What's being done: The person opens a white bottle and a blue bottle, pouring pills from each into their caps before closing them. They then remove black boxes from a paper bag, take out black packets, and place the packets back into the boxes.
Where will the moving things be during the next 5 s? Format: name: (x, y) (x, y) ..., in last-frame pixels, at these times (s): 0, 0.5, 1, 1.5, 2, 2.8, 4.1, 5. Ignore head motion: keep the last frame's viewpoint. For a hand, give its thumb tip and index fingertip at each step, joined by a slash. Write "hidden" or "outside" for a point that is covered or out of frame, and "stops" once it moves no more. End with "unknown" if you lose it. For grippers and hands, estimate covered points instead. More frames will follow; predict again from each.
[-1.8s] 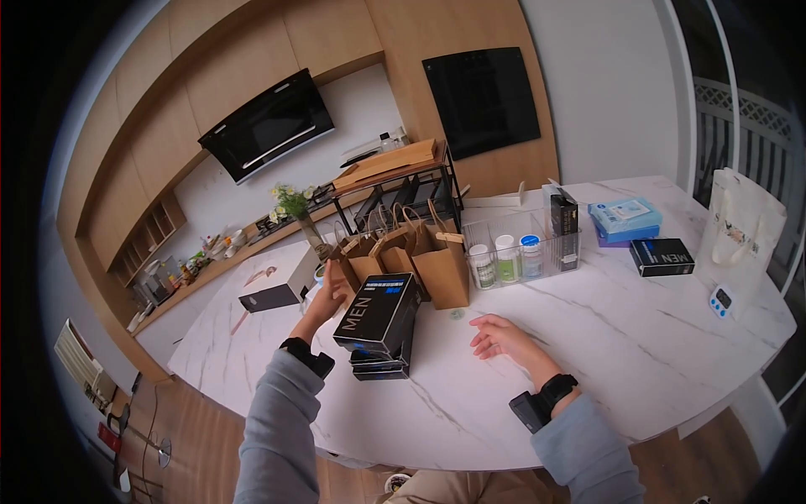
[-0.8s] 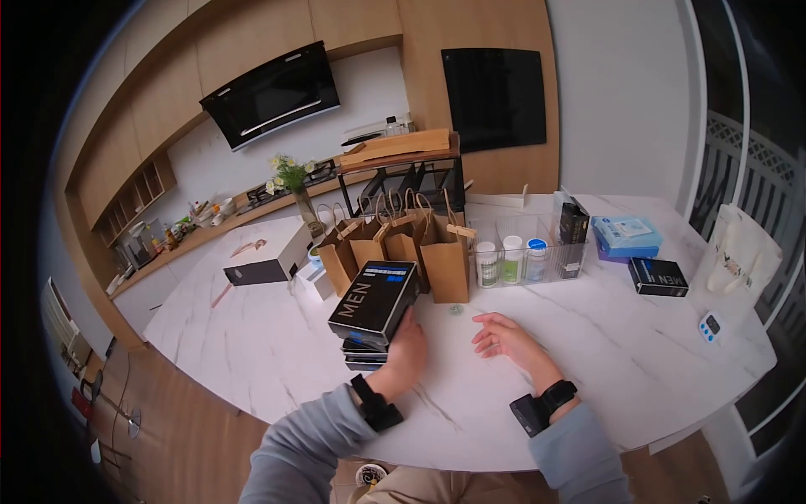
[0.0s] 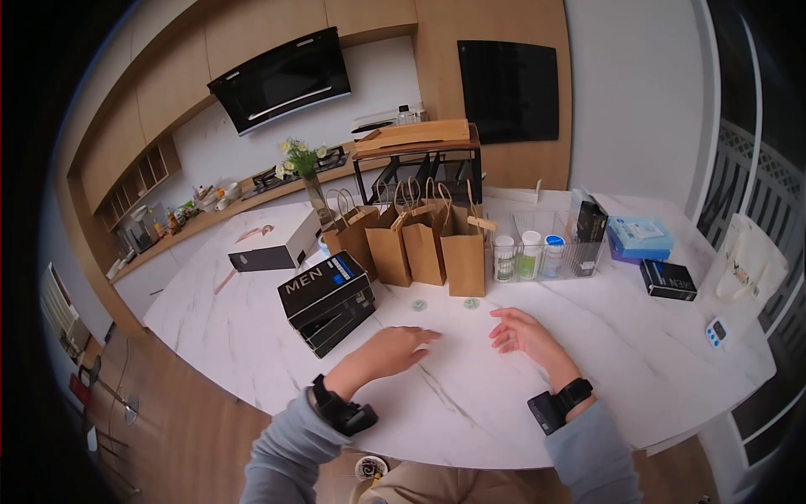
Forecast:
black MEN box: (322, 285) (322, 285) (322, 285) (321, 288) (416, 312) (466, 315) (444, 314) (447, 310)
black MEN box: (330, 307) (330, 307) (330, 307) (314, 314) (351, 305) (421, 274) stops
left hand: (419, 355)/(432, 340) (440, 317)/(452, 311) (430, 305)/(439, 301) (417, 296)/(424, 293) (430, 299)/(440, 296) (443, 314)/(427, 294) (401, 287)/(414, 289) (401, 289)/(409, 280)
right hand: (506, 318)/(494, 318) (487, 314)/(480, 304) (440, 283)/(442, 272) (350, 269)/(363, 283) (441, 289)/(434, 294) (517, 312)/(517, 303) (506, 323)/(510, 320) (499, 327)/(499, 320)

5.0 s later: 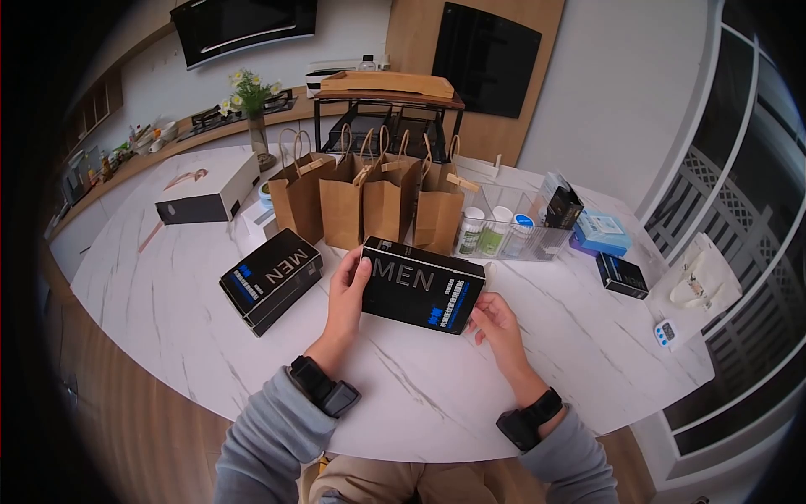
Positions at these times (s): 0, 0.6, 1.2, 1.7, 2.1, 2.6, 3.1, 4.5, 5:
black MEN box: (421, 289) (427, 293) (400, 275) (391, 263) (418, 280) (395, 270) (367, 291) (424, 294) (433, 297)
black sachet packet: hidden hidden (501, 287) (516, 286) (544, 319) stops
black sachet packet: hidden hidden hidden hidden hidden (499, 267) (531, 260) (522, 295) (522, 295)
left hand: (367, 259)/(373, 248) (377, 264)/(383, 254) (343, 247)/(356, 246) (328, 246)/(341, 242) (353, 253)/(368, 253) (337, 251)/(355, 247) (326, 248)/(354, 248) (363, 255)/(379, 255) (378, 263)/(388, 260)
right hand: (474, 310)/(473, 302) (476, 314)/(473, 312) (532, 291)/(530, 293) (552, 297)/(559, 291) (504, 295)/(503, 286) (531, 293)/(538, 281) (554, 295)/(564, 289) (492, 301)/(483, 299) (471, 319)/(469, 320)

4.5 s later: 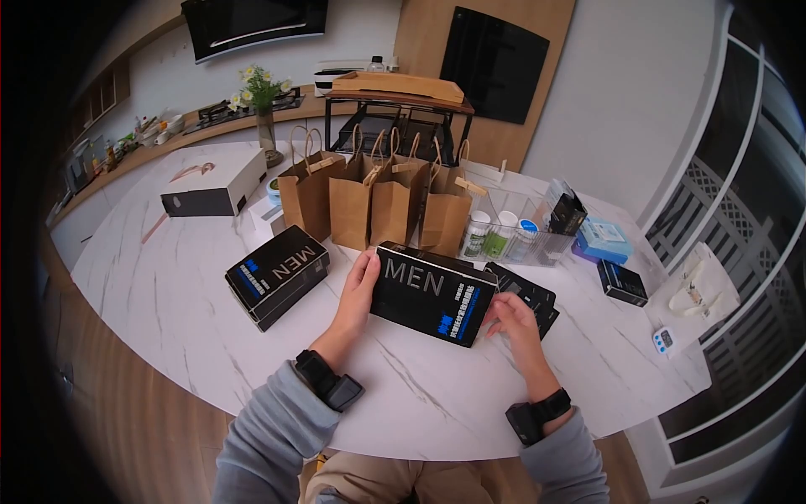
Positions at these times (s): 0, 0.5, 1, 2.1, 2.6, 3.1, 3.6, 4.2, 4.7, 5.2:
black MEN box: (431, 295) (438, 298) (453, 285) (426, 253) (417, 276) (432, 272) (441, 273) (406, 246) (402, 260) (449, 273)
black sachet packet: hidden hidden hidden hidden hidden hidden hidden (510, 271) (512, 296) (516, 294)
left hand: (373, 254)/(388, 254) (387, 263)/(396, 260) (419, 292)/(414, 276) (369, 255)/(387, 256) (357, 249)/(387, 260) (363, 251)/(392, 267) (371, 253)/(398, 264) (349, 249)/(376, 258) (341, 250)/(369, 257) (386, 261)/(406, 264)
right hand: (497, 303)/(488, 301) (476, 321)/(473, 322) (495, 305)/(488, 301) (497, 305)/(493, 282) (507, 301)/(500, 281) (504, 302)/(499, 296) (495, 305)/(496, 304) (545, 293)/(543, 294) (554, 289)/(560, 281) (497, 308)/(487, 296)

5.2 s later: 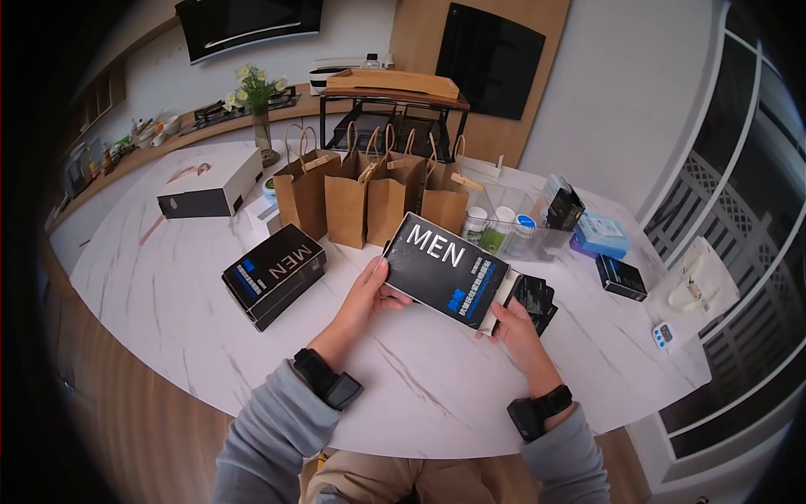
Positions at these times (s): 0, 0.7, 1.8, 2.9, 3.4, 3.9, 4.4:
black MEN box: (446, 270) (617, 281) (615, 317) stops
black MEN box: (427, 289) (427, 289) (427, 289) (420, 274) (427, 271) (453, 280) (445, 280)
left hand: (382, 259)/(403, 261) (363, 253)/(383, 250) (374, 266)/(376, 253) (379, 265)/(376, 267) (380, 270)/(380, 265) (407, 293)/(409, 269) (406, 287)/(402, 264)
right hand: (495, 304)/(485, 293) (611, 304)/(606, 298) (552, 287)/(537, 263) (493, 304)/(472, 290) (491, 304)/(476, 291) (490, 310)/(492, 286) (481, 316)/(488, 289)

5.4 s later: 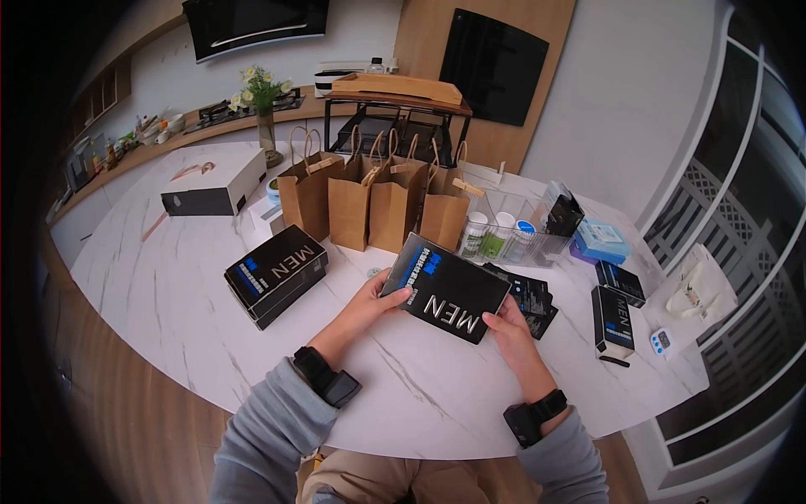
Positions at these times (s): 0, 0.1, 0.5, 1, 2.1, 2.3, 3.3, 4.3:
black MEN box: (445, 289) (445, 289) (451, 297) (442, 288) (445, 297) (446, 297) (384, 228) (457, 303)
black sachet packet: hidden hidden hidden hidden hidden hidden (518, 296) (538, 304)
left hand: (410, 290)/(412, 274) (410, 288)/(412, 276) (410, 287)/(412, 280) (399, 274)/(404, 270) (401, 277)/(407, 266) (404, 279)/(408, 268) (338, 246)/(363, 252) (409, 283)/(410, 278)
right hand: (485, 316)/(488, 287) (485, 315)/(487, 287) (486, 313)/(492, 290) (514, 299)/(503, 288) (485, 319)/(482, 303) (488, 316)/(484, 300) (558, 300)/(573, 292) (479, 300)/(472, 291)

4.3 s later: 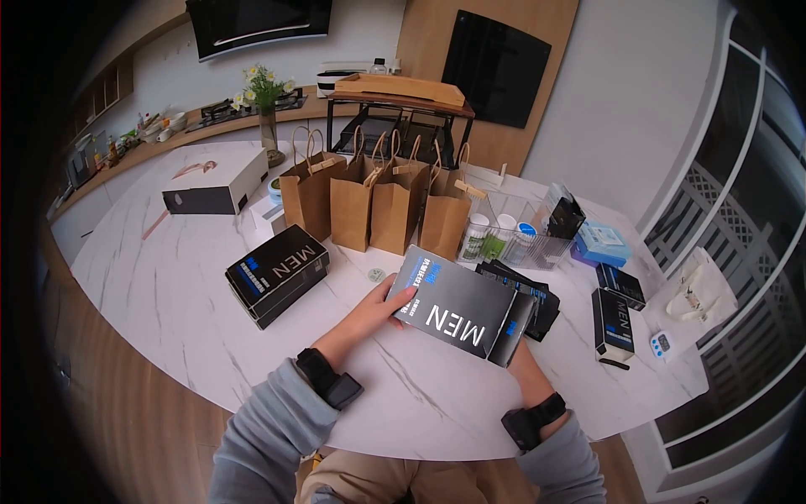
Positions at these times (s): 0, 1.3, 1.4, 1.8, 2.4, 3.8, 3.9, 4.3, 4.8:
black MEN box: (458, 305) (378, 243) (369, 255) (405, 313) (446, 306) (617, 313) (610, 307) (624, 322) (624, 322)
left hand: (411, 284)/(412, 280) (371, 260)/(404, 276) (379, 264)/(413, 279) (393, 275)/(416, 292) (384, 264)/(399, 278) (368, 258)/(388, 257) (369, 258)/(388, 256) (371, 257)/(380, 249) (320, 264)/(318, 233)
right hand: (480, 302)/(473, 293) (508, 305)/(490, 310) (505, 307)/(488, 310) (502, 306)/(485, 309) (512, 299)/(498, 280) (598, 310)/(588, 310) (598, 310)/(588, 310) (599, 304)/(592, 313) (567, 299)/(566, 291)

